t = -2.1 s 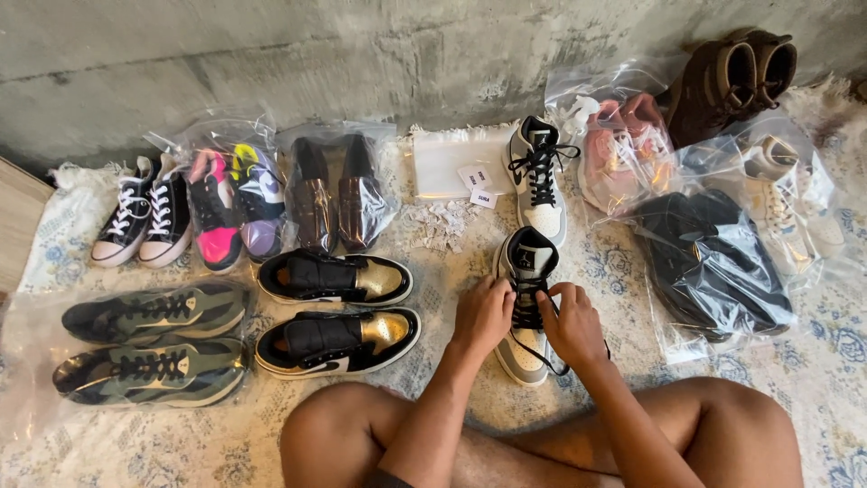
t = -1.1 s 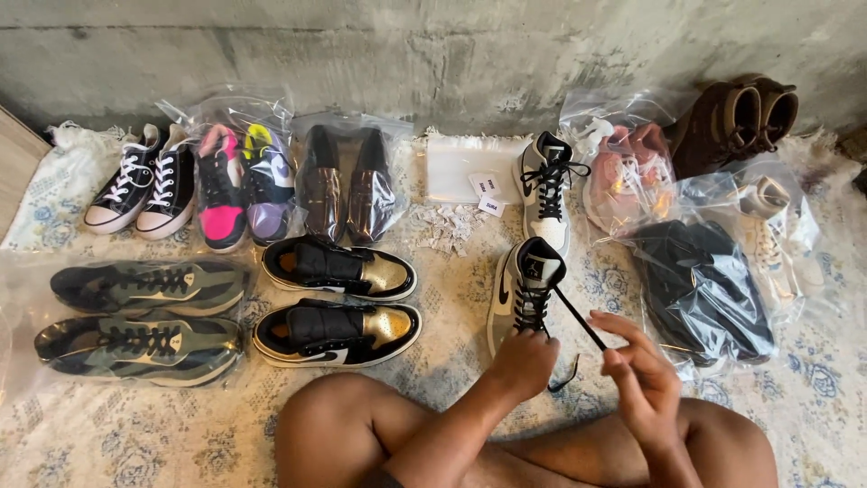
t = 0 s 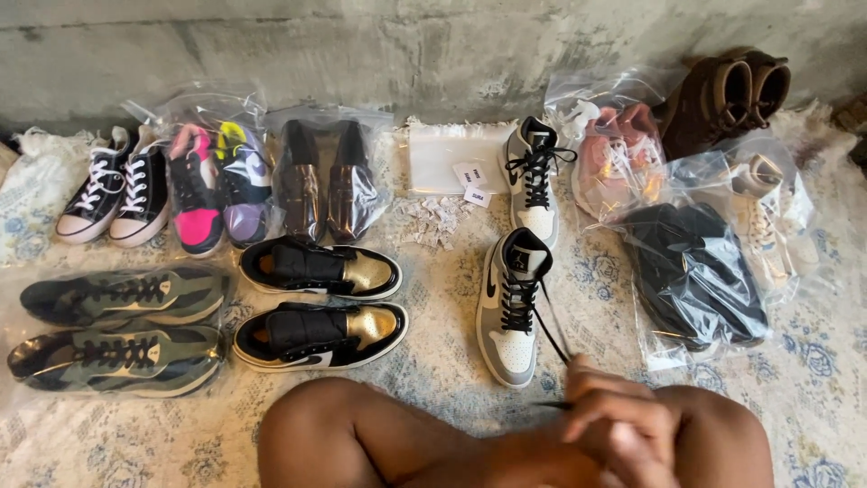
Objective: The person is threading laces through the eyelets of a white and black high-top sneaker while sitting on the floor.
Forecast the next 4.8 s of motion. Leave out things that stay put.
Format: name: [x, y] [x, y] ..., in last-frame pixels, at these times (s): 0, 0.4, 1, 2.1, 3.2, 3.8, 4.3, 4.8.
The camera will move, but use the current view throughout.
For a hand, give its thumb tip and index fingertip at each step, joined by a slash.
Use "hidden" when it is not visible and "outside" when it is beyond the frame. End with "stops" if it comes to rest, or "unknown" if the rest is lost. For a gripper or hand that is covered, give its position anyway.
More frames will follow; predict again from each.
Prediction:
white, grey and black high-top sneaker: [511, 308] [511, 308] [511, 308] [511, 308] [527, 309] [525, 313] [530, 307] [547, 298]
black shoelace: [534, 312] [528, 311] [525, 317] [549, 300] [589, 279] [569, 286] [551, 296] [557, 319]
right hand: [609, 430]/[571, 448] [398, 447]/[400, 432] [584, 407]/[576, 410] [576, 329]/[575, 321] [702, 288]/[691, 279] [655, 297]/[666, 269] [660, 280]/[670, 268] [616, 277]/[615, 271]

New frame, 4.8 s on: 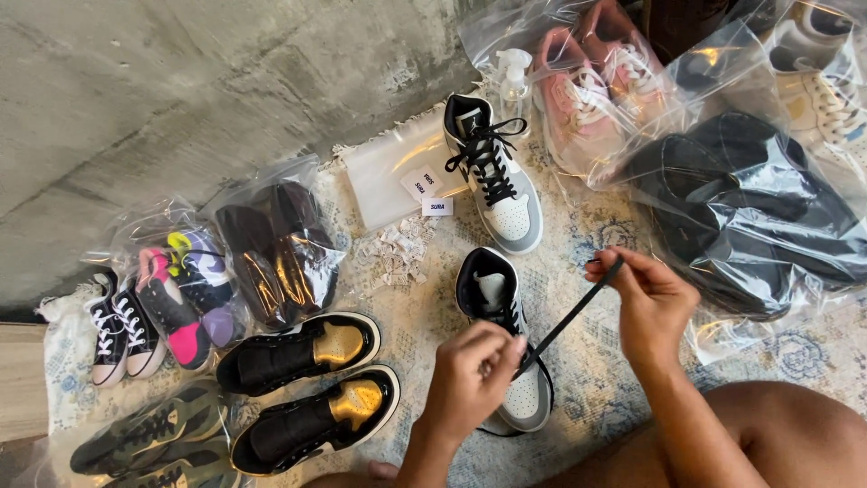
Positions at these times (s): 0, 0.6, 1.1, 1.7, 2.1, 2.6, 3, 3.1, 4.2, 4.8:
black shoelace: [532, 352] [530, 338] [527, 336] [525, 334] [520, 338] [518, 338] [504, 332] stops
left hand: [522, 343]/[511, 364] [506, 309]/[506, 304] [507, 311]/[509, 304] [508, 312]/[508, 302] [506, 314]/[497, 288] [501, 313]/[503, 294] [466, 313]/[466, 295] [454, 311]/[455, 295] [444, 308]/[443, 269] [471, 305]/[470, 315]
right hand: [612, 261]/[612, 251] [540, 303]/[537, 286] [532, 306]/[529, 293] [529, 306]/[524, 299] [521, 320]/[519, 298] [523, 314]/[513, 301] [530, 310]/[522, 297] [530, 311]/[520, 297] [527, 306]/[515, 297] [524, 305]/[512, 296]

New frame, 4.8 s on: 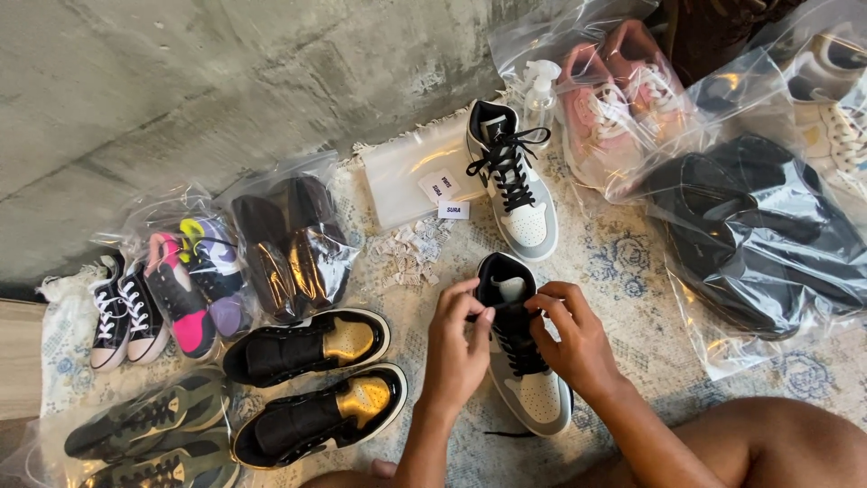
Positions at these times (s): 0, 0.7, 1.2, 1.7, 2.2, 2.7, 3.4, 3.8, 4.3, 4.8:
black shoelace: [516, 335] [512, 333] [511, 330] [511, 325] [511, 328] [509, 327] [514, 336] [530, 338] [538, 312] [533, 320]
left hand: [488, 307]/[486, 317] [464, 318]/[465, 324] [459, 310]/[458, 313] [450, 316]/[452, 321] [446, 296]/[450, 295] [446, 299]/[450, 300] [475, 371]/[469, 378] [611, 414]/[603, 413] [534, 322]/[528, 331] [519, 329]/[522, 338]
right hand: [540, 310]/[530, 301] [534, 308]/[532, 277] [529, 311]/[537, 278] [532, 310]/[537, 275] [526, 319]/[533, 274] [527, 320]/[523, 285] [526, 333]/[523, 289] [539, 335]/[553, 341] [577, 320]/[572, 319] [566, 302]/[566, 303]

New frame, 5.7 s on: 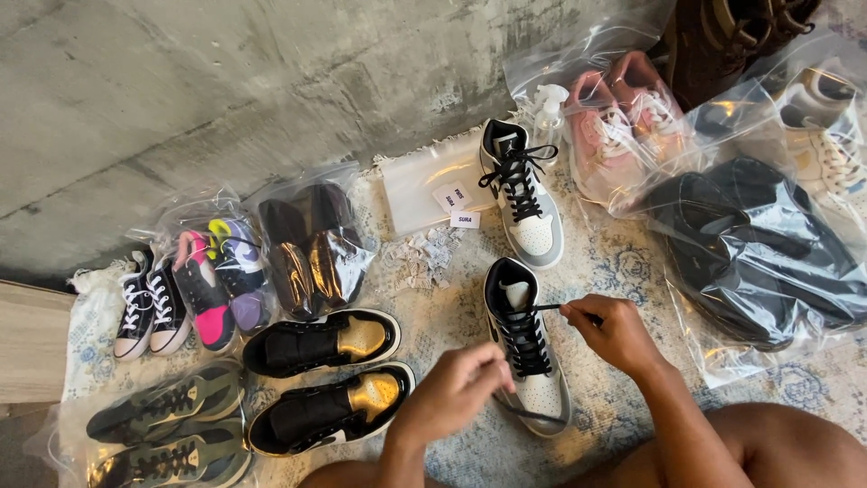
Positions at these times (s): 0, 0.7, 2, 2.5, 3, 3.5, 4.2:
black shoelace: [526, 336] [510, 349] [493, 343] [491, 338] [462, 346] [514, 344] [520, 344]
left hand: [504, 374]/[505, 390] [481, 412]/[481, 425] [384, 346]/[397, 351] [387, 290]/[386, 293] [337, 298]/[348, 289] [488, 321]/[482, 328] [491, 316]/[495, 322]
right hand: [565, 314]/[564, 312] [525, 332]/[506, 296] [535, 343]/[532, 340] [528, 353]/[523, 336] [537, 350]/[530, 334] [525, 330]/[519, 304] [520, 322]/[507, 309]

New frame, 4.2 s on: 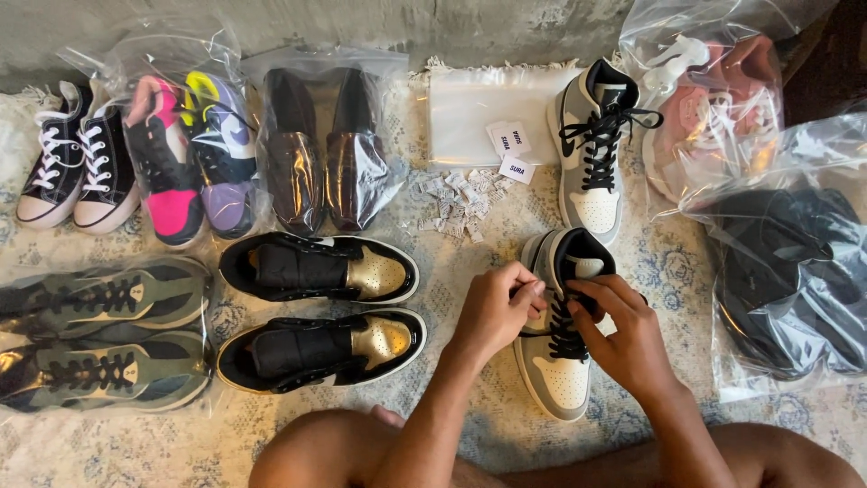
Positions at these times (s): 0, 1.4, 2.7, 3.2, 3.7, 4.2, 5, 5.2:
black shoelace: [564, 324] [566, 323] [572, 324] [578, 319] [589, 313] [594, 303] [590, 304] [587, 319]
left hand: [537, 286]/[537, 293] [551, 291]/[549, 293] [552, 296]/[551, 294] [549, 300]/[546, 295] [553, 302]/[548, 298] [556, 300]/[549, 290] [565, 305]/[568, 287] [568, 311]/[570, 287]
right hand: [575, 302]/[567, 286] [577, 288]/[569, 277] [576, 292]/[574, 291] [604, 283]/[605, 281] [714, 272]/[722, 270] [807, 283]/[810, 292] [826, 305]/[837, 310] [740, 294]/[792, 271]

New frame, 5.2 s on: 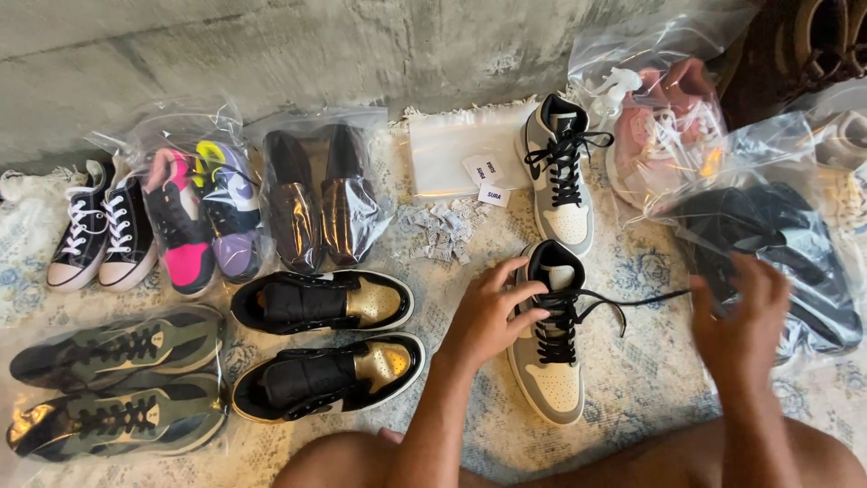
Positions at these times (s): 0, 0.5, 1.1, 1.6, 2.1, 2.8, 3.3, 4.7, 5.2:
white, grey and black high-top sneaker: [549, 332] [543, 331] [540, 331] [535, 330] [532, 326] [544, 328] stops
black shoelace: [562, 317] [550, 324] [548, 321] [541, 328] [542, 327] [550, 333] [551, 321] stops
left hand: [543, 312]/[543, 290] [539, 298]/[540, 283] [550, 296]/[536, 283] [540, 297]/[534, 290] [526, 299]/[528, 294] [529, 313]/[513, 292] [534, 354]/[522, 364] [554, 310]/[544, 313] [558, 339]/[552, 349]
right hand: [697, 280]/[736, 253] [563, 281]/[558, 282] [569, 272]/[558, 275] [559, 305]/[553, 298] [536, 390]/[532, 384] [596, 482]/[599, 486] [528, 461]/[537, 468] [562, 316]/[567, 326] [561, 369]/[561, 369]

